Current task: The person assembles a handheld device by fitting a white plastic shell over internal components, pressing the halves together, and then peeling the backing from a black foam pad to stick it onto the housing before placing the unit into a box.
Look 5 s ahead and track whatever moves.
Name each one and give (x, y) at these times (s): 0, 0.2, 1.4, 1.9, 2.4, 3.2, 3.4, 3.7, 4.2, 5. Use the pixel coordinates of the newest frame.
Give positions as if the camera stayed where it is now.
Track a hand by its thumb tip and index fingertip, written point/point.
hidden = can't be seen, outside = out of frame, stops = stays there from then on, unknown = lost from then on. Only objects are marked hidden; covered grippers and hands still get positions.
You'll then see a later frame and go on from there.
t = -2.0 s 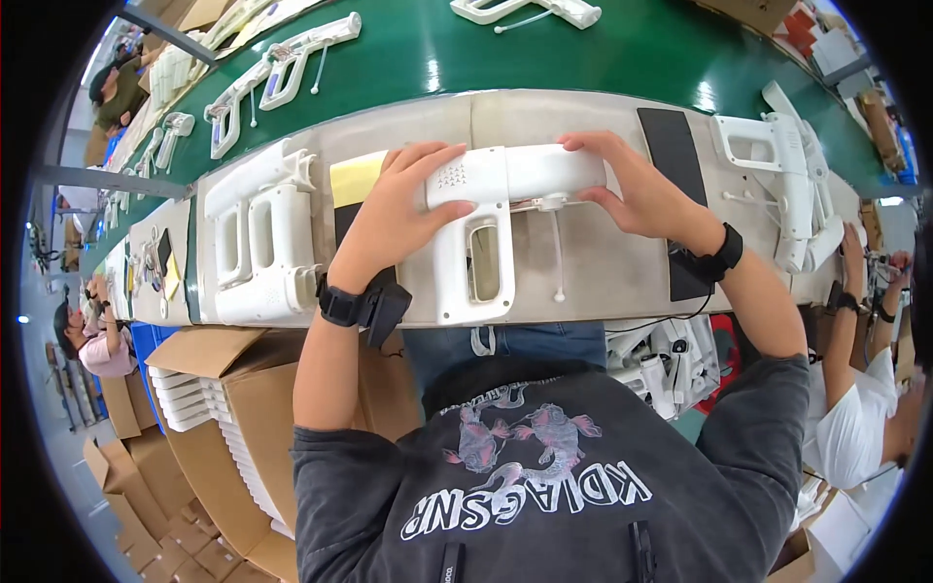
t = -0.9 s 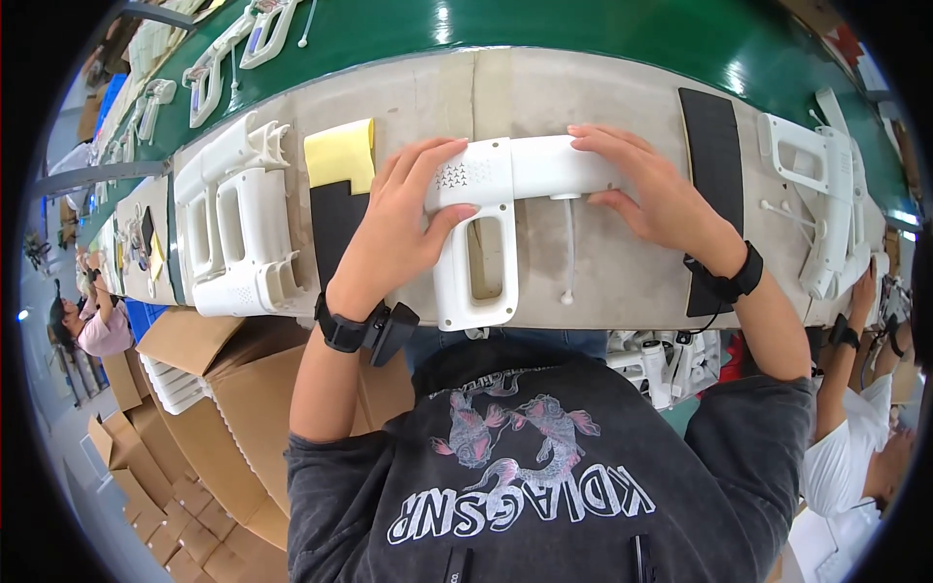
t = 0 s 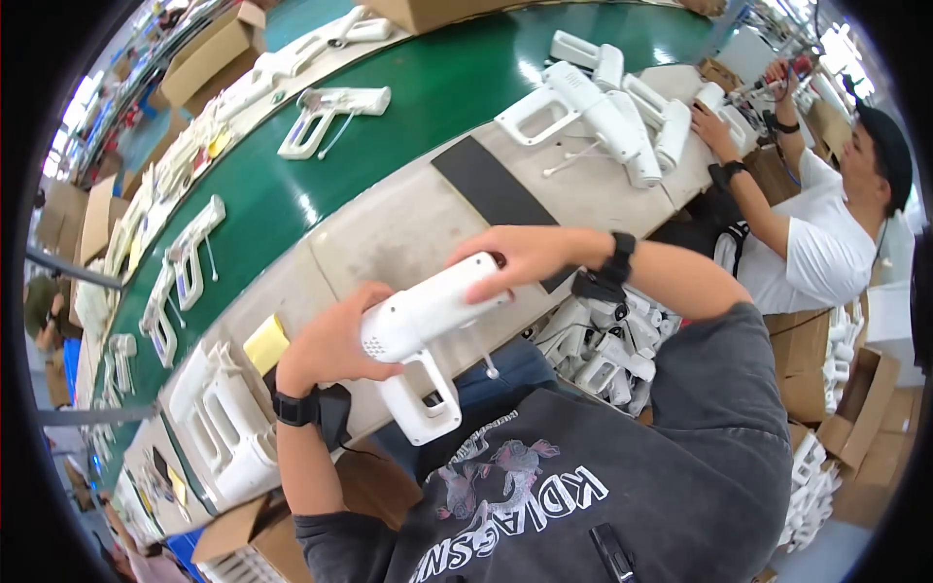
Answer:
white gun-shaped device: (426, 318) (513, 240) hidden hidden hidden hidden hidden hidden hidden hidden
white housing half with motor and wiring: (332, 111) (332, 111) (336, 97) (352, 268) (355, 295) stops
black foam sheet with yellow backing: (271, 354) (271, 354) (271, 354) (271, 354) (271, 354) (329, 420) (317, 426) (321, 424) (327, 433) (287, 384)
small black foam pad: hidden hidden hidden hidden hidden (346, 369) (354, 276) (345, 284) (334, 291) (334, 291)
small black foam pad: hidden hidden hidden hidden hidden (337, 414) (299, 409) (301, 406) (333, 431) (326, 362)
left hand: (394, 367)/(384, 292) (436, 267)/(418, 197) (327, 137)/(283, 131) (366, 333)/(319, 342) (317, 369)/(268, 384) (355, 434)/(342, 415) (325, 422)/(318, 407) (323, 416)/(318, 401) (363, 445)/(350, 434) (276, 376)/(246, 363)
right hand: (476, 305)/(456, 286) (601, 231)/(581, 214) (660, 235)/(655, 220) (493, 370)/(468, 354) (422, 406)/(390, 397) (355, 363)/(339, 353) (356, 285)/(347, 269) (348, 293)/(337, 277) (348, 430)/(326, 421) (358, 326)/(329, 341)

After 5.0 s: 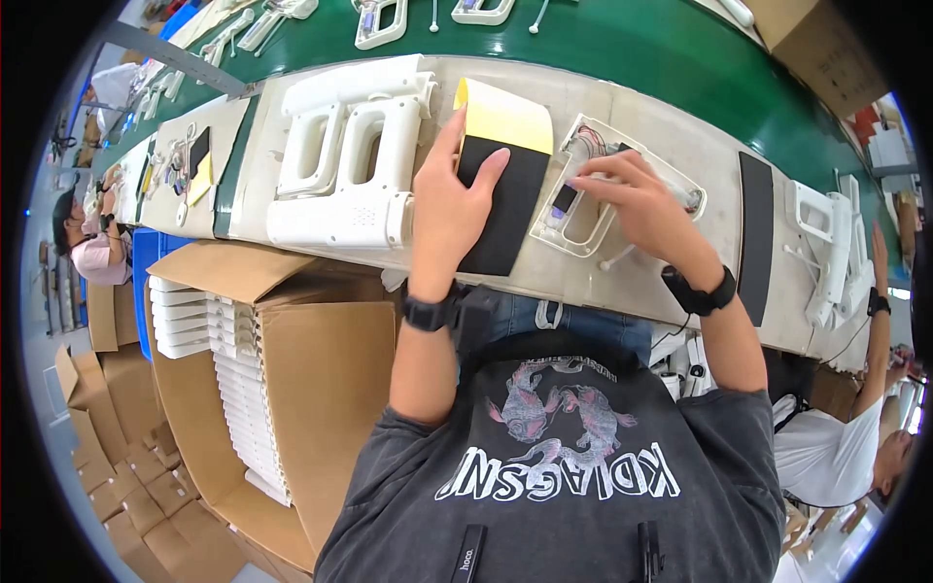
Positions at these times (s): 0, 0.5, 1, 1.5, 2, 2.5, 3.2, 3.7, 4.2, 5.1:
white housing half with motor and wiring: (605, 168) (605, 168) (605, 168) (605, 168) (631, 196) (627, 198) (678, 246) (874, 273) (856, 264) hidden
white plastic cover shell: (362, 90) (362, 90) (341, 92) (619, 117) (616, 164) (615, 170) (690, 223) (877, 269) (859, 260) hidden
black foam sheet with yellow backing: (500, 178) (520, 141) stops
left hand: (502, 161)/(466, 117) (345, 143)/(313, 127) (331, 148)/(281, 124) (589, 206)/(542, 127) (597, 151)/(594, 98) (594, 162)/(596, 119) (683, 199)/(690, 165) (699, 184)/(689, 129) (664, 195)/(658, 162) (512, 201)/(477, 161)
right hand: (616, 201)/(584, 186) (640, 223)/(621, 212) (649, 233)/(631, 222) (707, 195)/(728, 136) (686, 217)/(704, 181) (678, 213)/(689, 175) (746, 296)/(746, 242) (870, 324)/(866, 314) (855, 292)/(850, 305) (558, 44)/(559, 30)

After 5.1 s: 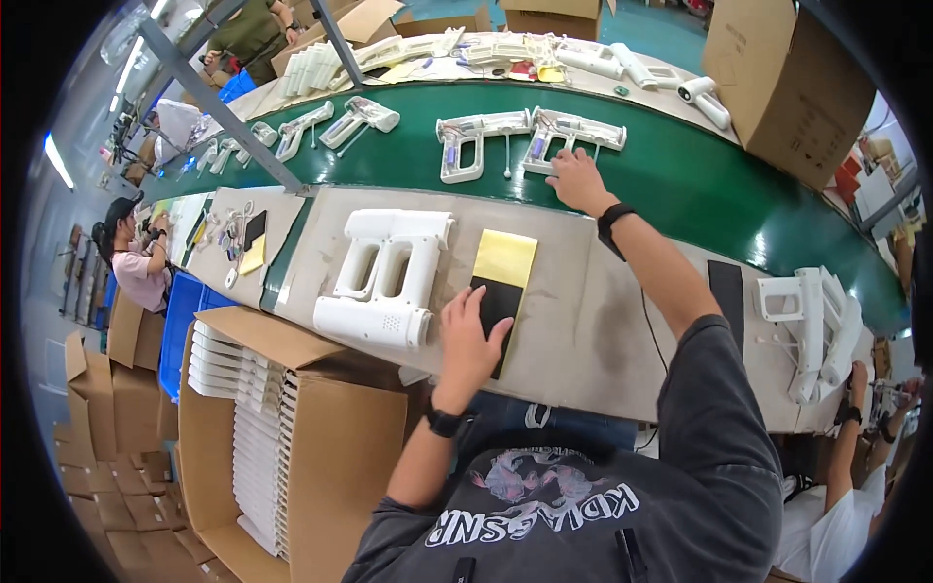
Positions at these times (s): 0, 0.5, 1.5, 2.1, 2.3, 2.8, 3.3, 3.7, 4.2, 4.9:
white housing half with motor and wiring: (573, 133) (586, 130) (597, 326) stops
black foam sheet with yellow backing: (497, 296) (492, 310) (529, 386) (512, 395) (499, 390) (523, 380) (509, 408) (506, 320) (506, 301) (506, 301)
small black foam pad: hidden hidden (563, 367) (617, 309) (600, 308) stops
small black foam pad: hidden hidden hidden hidden hidden (544, 376) (542, 400) (569, 364) (553, 363) (553, 368)
left hand: (505, 321)/(479, 288) (503, 322)/(468, 301) (530, 390)/(531, 358) (501, 407)/(502, 369) (496, 382)/(492, 350) (530, 395)/(527, 371) (511, 428)/(513, 400) (501, 309)/(473, 278) (415, 334)/(404, 306) (352, 257)/(329, 241)
right hand: (555, 181)/(556, 168) (573, 183)/(571, 178) (581, 377)/(572, 357) (615, 320)/(617, 302) (601, 318)/(600, 303) (551, 387)/(545, 362) (555, 408)/(547, 384) (593, 377)/(564, 360) (580, 381)/(544, 363) (561, 374)/(556, 362)

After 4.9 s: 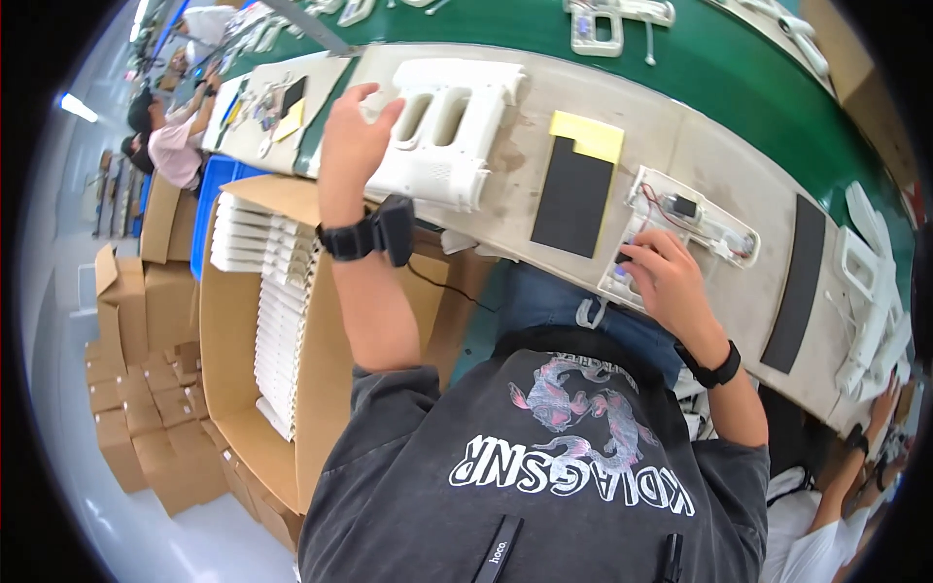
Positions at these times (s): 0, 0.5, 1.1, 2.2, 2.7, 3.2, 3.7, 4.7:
white housing half with motor and wiring: (678, 222) (678, 222) (678, 222) (696, 238) (695, 239) (694, 272) (779, 354) hidden
white housing half with motor and wiring: (612, 16) (612, 16) (612, 16) (612, 16) (612, 16) (612, 16) (612, 16) (674, 25)
white plastic cover shell: (433, 171) (443, 159) (675, 238) (701, 213) (699, 214) (725, 259) (802, 342) hidden
left hand: (401, 100)/(374, 87) (494, 138)/(430, 92) (617, 333)/(670, 338) (666, 225)/(682, 177) (663, 226)/(675, 174) (659, 259)/(685, 210) (752, 306)/(782, 274) (682, 87)/(617, 36)
right hand: (631, 268)/(628, 252) (645, 266)/(640, 250) (743, 270)/(739, 204) (733, 266)/(745, 211) (731, 258)/(741, 208) (740, 296)/(748, 250) (807, 402)/(807, 375) (877, 372)/(864, 375)

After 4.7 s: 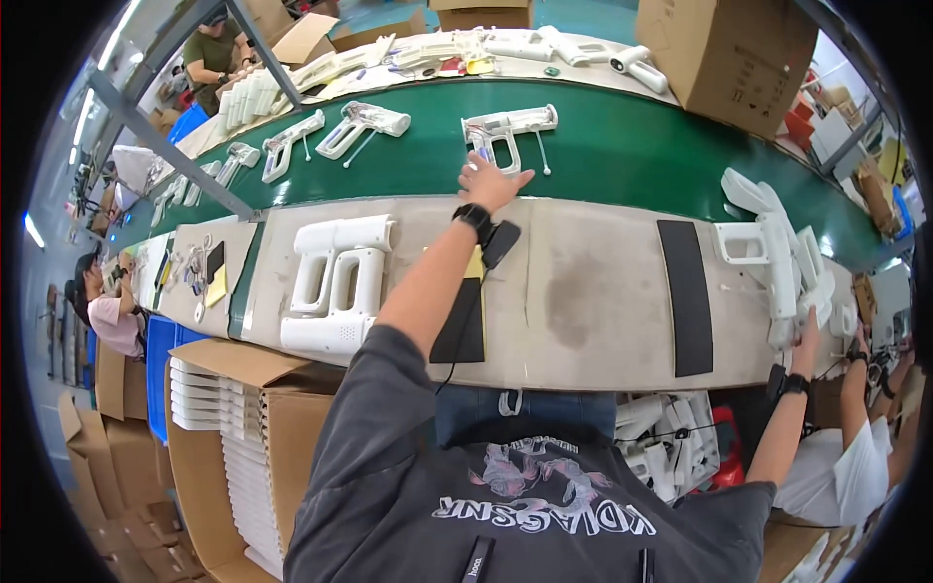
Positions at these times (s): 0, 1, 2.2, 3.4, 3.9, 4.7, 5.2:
white housing half with motor and wiring: (504, 128) (551, 273) (550, 286) stops
black foam sheet with yellow backing: (465, 313) (465, 313) (459, 398) (460, 378) (479, 363) (435, 361) (454, 286)
small black foam pad: hidden (434, 276) (467, 388) (552, 273) stops
left hand: (530, 178)/(466, 153) (546, 338)/(513, 292) (463, 426)/(463, 396) (457, 373)/(450, 346) (477, 367)/(474, 345) (429, 353)/(420, 324) (397, 315)/(377, 289)
right hand: (814, 305)/(802, 316) (624, 348)/(620, 334) (477, 389)/(465, 374) (554, 281)/(550, 265) (503, 344)/(488, 324) (542, 328)/(511, 317) (543, 332)/(507, 327)

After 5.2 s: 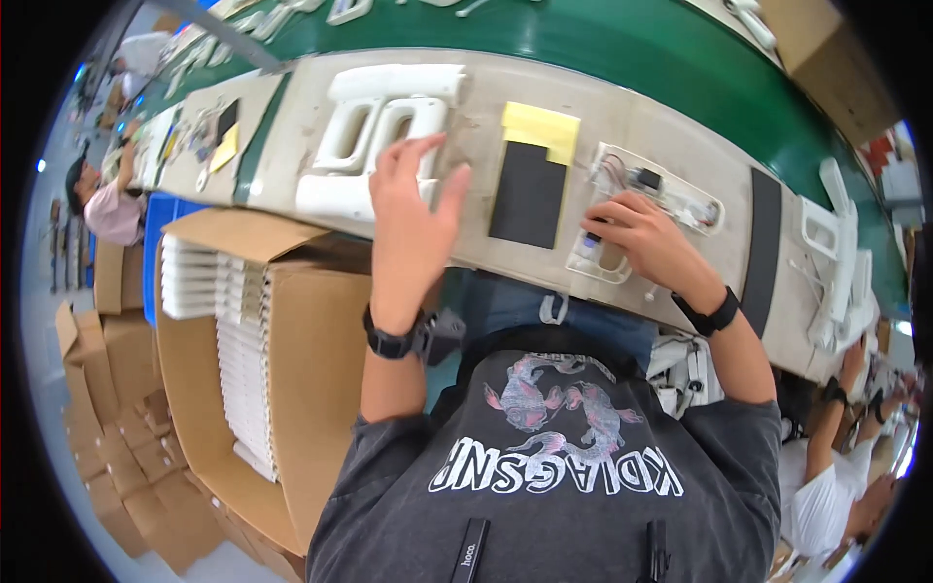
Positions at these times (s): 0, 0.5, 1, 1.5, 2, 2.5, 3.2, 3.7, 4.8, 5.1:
white housing half with motor and wiring: (646, 194) (646, 194) (646, 194) (646, 194) (659, 211) (660, 209) (672, 235) (747, 318) (830, 369) hidden
white plastic cover shell: (394, 85) (396, 88) (370, 66) (643, 155) (637, 185) (635, 189) (657, 211) (741, 295) (830, 367) hidden
left hand: (464, 182)/(440, 146) (366, 142)/(338, 113) (356, 133)/(308, 90) (612, 226)/(570, 136) (612, 182)/(609, 136) (611, 189)/(608, 140) (635, 193)/(632, 158) (716, 267)/(712, 230) (616, 245)/(618, 233) (577, 192)/(576, 175)
right hand: (623, 242)/(588, 225) (663, 242)/(641, 230) (688, 253)/(672, 234) (708, 219)/(727, 163) (697, 231)/(704, 183) (696, 231)/(700, 184) (715, 258)/(723, 213) (783, 356)/(779, 337) (817, 358)/(827, 359) (825, 373)/(829, 368)

